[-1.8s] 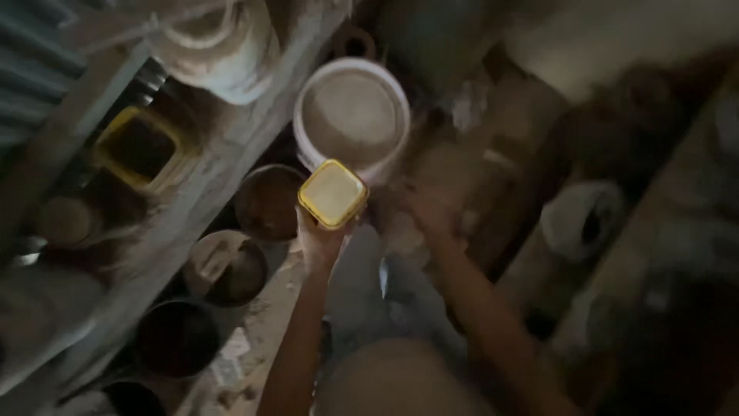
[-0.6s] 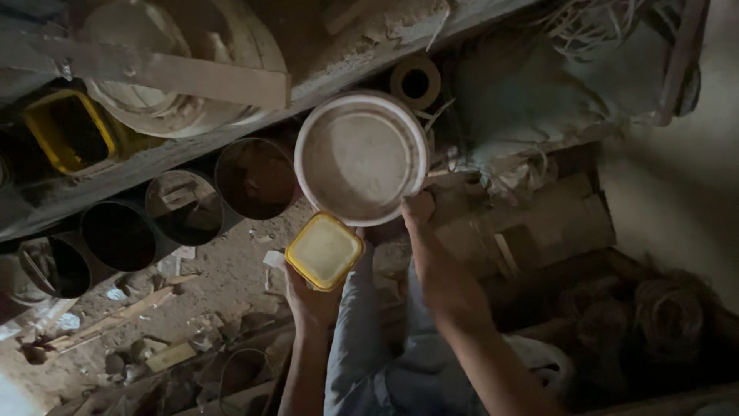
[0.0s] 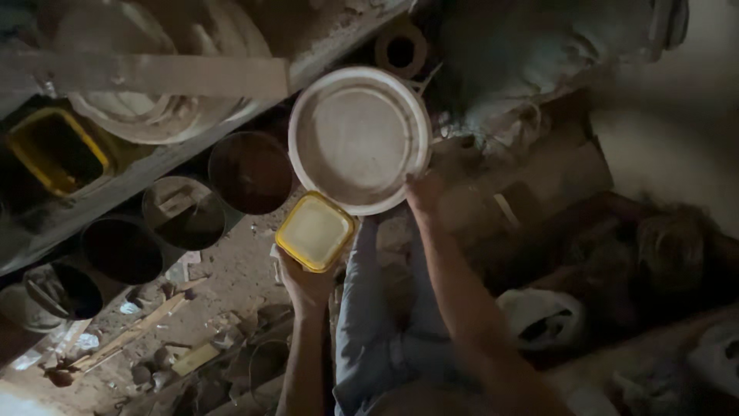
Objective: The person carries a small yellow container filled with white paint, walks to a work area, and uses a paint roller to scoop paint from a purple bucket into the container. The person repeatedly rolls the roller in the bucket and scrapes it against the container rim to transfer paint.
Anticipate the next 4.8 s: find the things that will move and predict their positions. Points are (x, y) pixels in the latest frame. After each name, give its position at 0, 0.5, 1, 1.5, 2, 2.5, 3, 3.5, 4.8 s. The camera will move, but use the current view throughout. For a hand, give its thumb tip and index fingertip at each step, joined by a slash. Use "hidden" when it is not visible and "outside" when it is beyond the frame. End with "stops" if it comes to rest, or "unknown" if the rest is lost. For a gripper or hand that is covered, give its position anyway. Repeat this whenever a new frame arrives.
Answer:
small yellow square paint container: (315, 232) (326, 221) (322, 214) (323, 211) (284, 235) (261, 268) (257, 256) (240, 268) (309, 273)
round white bucket lid: (359, 140) (354, 136) (495, 102) (533, 19) (507, 36) stops
long flat paint stick: hidden hidden (350, 138) (350, 138) (350, 138) (349, 150) (346, 127) (365, 155) (360, 146)
left hand: (338, 246)/(301, 228) (349, 230)/(311, 217) (348, 219)/(307, 209) (354, 215)/(311, 211) (313, 239)/(269, 239) (281, 260)/(253, 260) (278, 261)/(245, 259) (262, 281)/(233, 273) (331, 272)/(301, 279)
right hand: (406, 172)/(420, 174) (420, 121)/(425, 105) (528, 147)/(535, 142) (497, 98)/(501, 97) (362, 155)/(363, 155) (348, 140)/(354, 143) (351, 128)/(361, 135) (408, 160)/(421, 171) (389, 141)/(406, 127)

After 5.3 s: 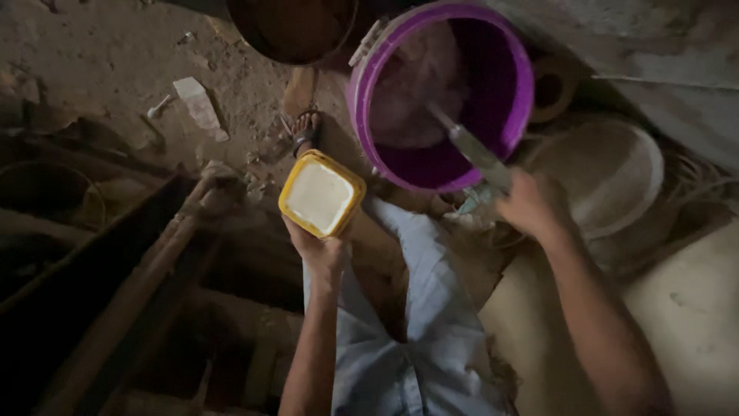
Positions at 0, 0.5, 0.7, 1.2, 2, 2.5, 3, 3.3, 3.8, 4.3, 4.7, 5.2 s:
small yellow square paint container: (321, 194) (330, 174) (331, 175) (330, 178) (323, 165) (309, 184) (327, 196) (325, 222) (318, 225) (312, 227) (319, 227) (325, 263)
long flat paint stick: (471, 147) (484, 116) (487, 113) (422, 126) (451, 138) (426, 114) (449, 122) (472, 156) (467, 187) (470, 180) (474, 185) (488, 184)
left hand: (346, 212)/(303, 190) (359, 201)/(307, 170) (361, 201)/(309, 173) (361, 207)/(310, 177) (347, 189)/(302, 164) (332, 198)/(294, 180) (352, 221)/(308, 192) (348, 243)/(308, 219) (339, 240)/(302, 222) (339, 246)/(299, 228) (349, 246)/(305, 225) (354, 285)/(309, 259)
right hand: (498, 197)/(510, 178) (489, 137)/(496, 110) (501, 151)/(510, 119) (427, 149)/(433, 141) (463, 154)/(461, 145) (417, 116)/(425, 109) (461, 129)/(466, 121) (499, 177)/(505, 174) (471, 245)/(488, 229) (464, 219)/(482, 210) (475, 229)/(460, 229) (492, 221)/(518, 213)

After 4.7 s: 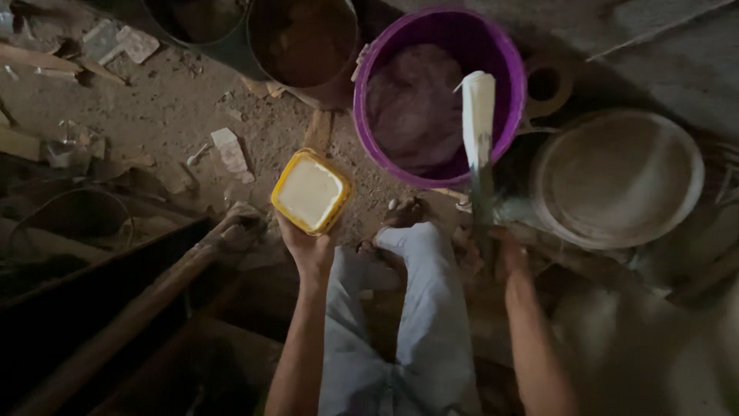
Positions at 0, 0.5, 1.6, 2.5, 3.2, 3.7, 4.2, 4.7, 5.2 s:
small yellow square paint container: (309, 192) (306, 206) (349, 125) (321, 128) (290, 111) (296, 100) (323, 106) (281, 118) (235, 71)
long flat paint stick: (480, 171) (491, 160) (547, 63) (531, 303) (659, 311) (641, 266) (642, 178) (474, 178) (543, 268)
left hand: (341, 213)/(295, 191) (339, 233)/(291, 203) (443, 215)/(275, 95) (376, 165)/(225, 90) (342, 164)/(219, 107) (359, 150)/(217, 91) (388, 185)/(157, 76) (375, 174)/(199, 107) (302, 133)/(165, 74)
right hand: (492, 227)/(475, 230) (507, 211)/(534, 197) (553, 290)/(681, 197) outside outside outside (680, 364)/(614, 295) (561, 318)/(592, 255) (701, 407)/(704, 311)

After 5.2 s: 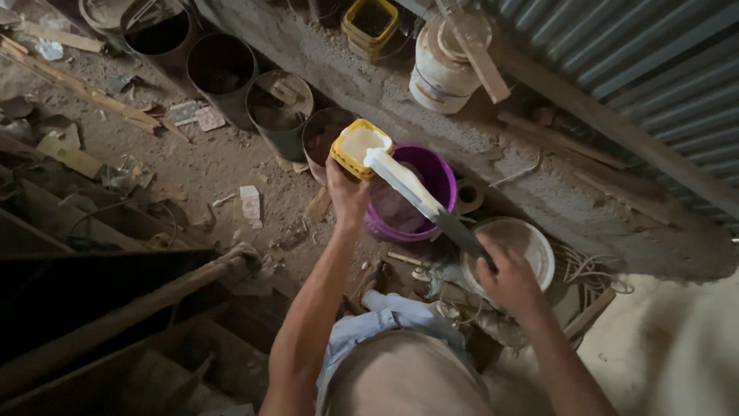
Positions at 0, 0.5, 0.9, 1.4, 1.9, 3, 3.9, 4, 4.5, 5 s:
small yellow square paint container: (361, 148) (381, 159) (394, 170) (392, 168) (383, 156) (379, 162) (386, 201) (382, 198) (359, 189) (364, 187)
long flat paint stick: (441, 218) (443, 211) (433, 198) (419, 191) (421, 199) (452, 229) (425, 243) (429, 250) (441, 262) (439, 258)
left hand: (374, 169)/(341, 145) (391, 183)/(356, 153) (404, 193)/(376, 158) (404, 189)/(371, 158) (392, 178)/(365, 152) (393, 189)/(357, 155) (398, 220)/(360, 191) (396, 219)/(358, 190) (377, 209)/(337, 185) (380, 207)/(341, 181)
right hand: (480, 259)/(481, 233) (458, 261)/(443, 251) (426, 241)/(433, 216) (429, 239)/(443, 210) (435, 242)/(452, 217) (472, 280)/(458, 267) (442, 287)/(447, 271) (448, 290)/(453, 275) (466, 296)/(471, 279) (456, 310)/(451, 281)

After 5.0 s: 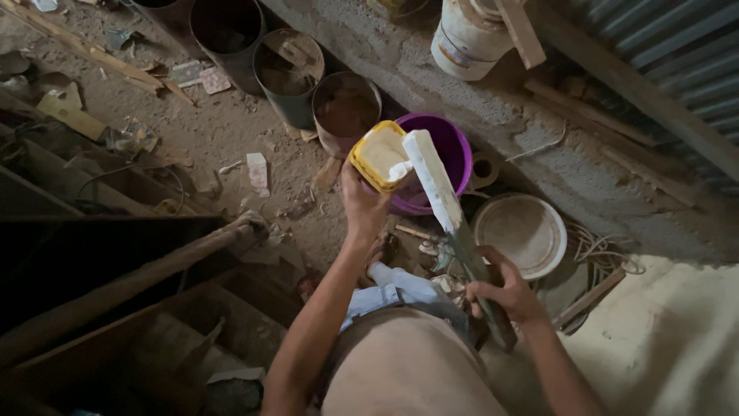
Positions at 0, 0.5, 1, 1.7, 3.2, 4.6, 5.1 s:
small yellow square paint container: (383, 156) (400, 165) (376, 156) (380, 160) (391, 147) (351, 201) (360, 196)
long flat paint stick: (458, 233) (453, 207) (502, 213) (521, 217) (528, 207) (431, 189) (431, 174)
left hand: (400, 178)/(360, 149) (409, 187)/(372, 154) (394, 178)/(350, 149) (397, 183)/(352, 153) (399, 176)/(361, 136) (360, 206)/(341, 204) (364, 202)/(345, 197)
right hand: (474, 287)/(469, 257) (468, 253)/(451, 231) (542, 251)/(542, 213) (559, 253)/(546, 217) (572, 242)/(550, 201) (421, 184)/(423, 185) (441, 179)/(442, 179)

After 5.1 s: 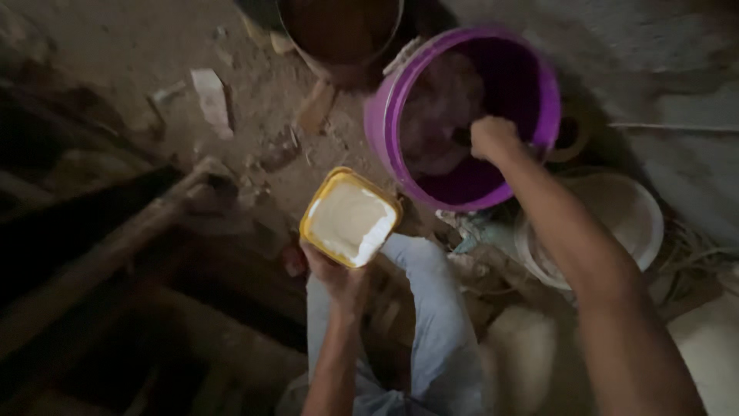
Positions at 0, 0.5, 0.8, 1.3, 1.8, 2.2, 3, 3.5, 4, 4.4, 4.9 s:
small yellow square paint container: (350, 218) (347, 247) (324, 232) (337, 197) (353, 216) (384, 278) (538, 379) (511, 315) (529, 344) (597, 397) (563, 414)
long flat paint stick: (471, 136) (528, 216) (506, 232) (466, 220) (499, 216) (542, 269) (580, 401) outside outside outside (579, 375)
left hand: (358, 237)/(323, 214) (375, 278)/(314, 240) (352, 268)/(297, 231) (363, 228)/(316, 197) (378, 254)/(323, 216) (413, 327)/(339, 272) outside/(455, 333) (522, 376)/(409, 294) (556, 403)/(445, 311) outside/(508, 380) outside/(476, 382)
right hand: (486, 148)/(487, 146) (534, 246)/(544, 229) (499, 275)/(523, 260) (444, 255)/(445, 255) (491, 249)/(516, 241) (521, 303)/(554, 289) outside outside outside outside outside

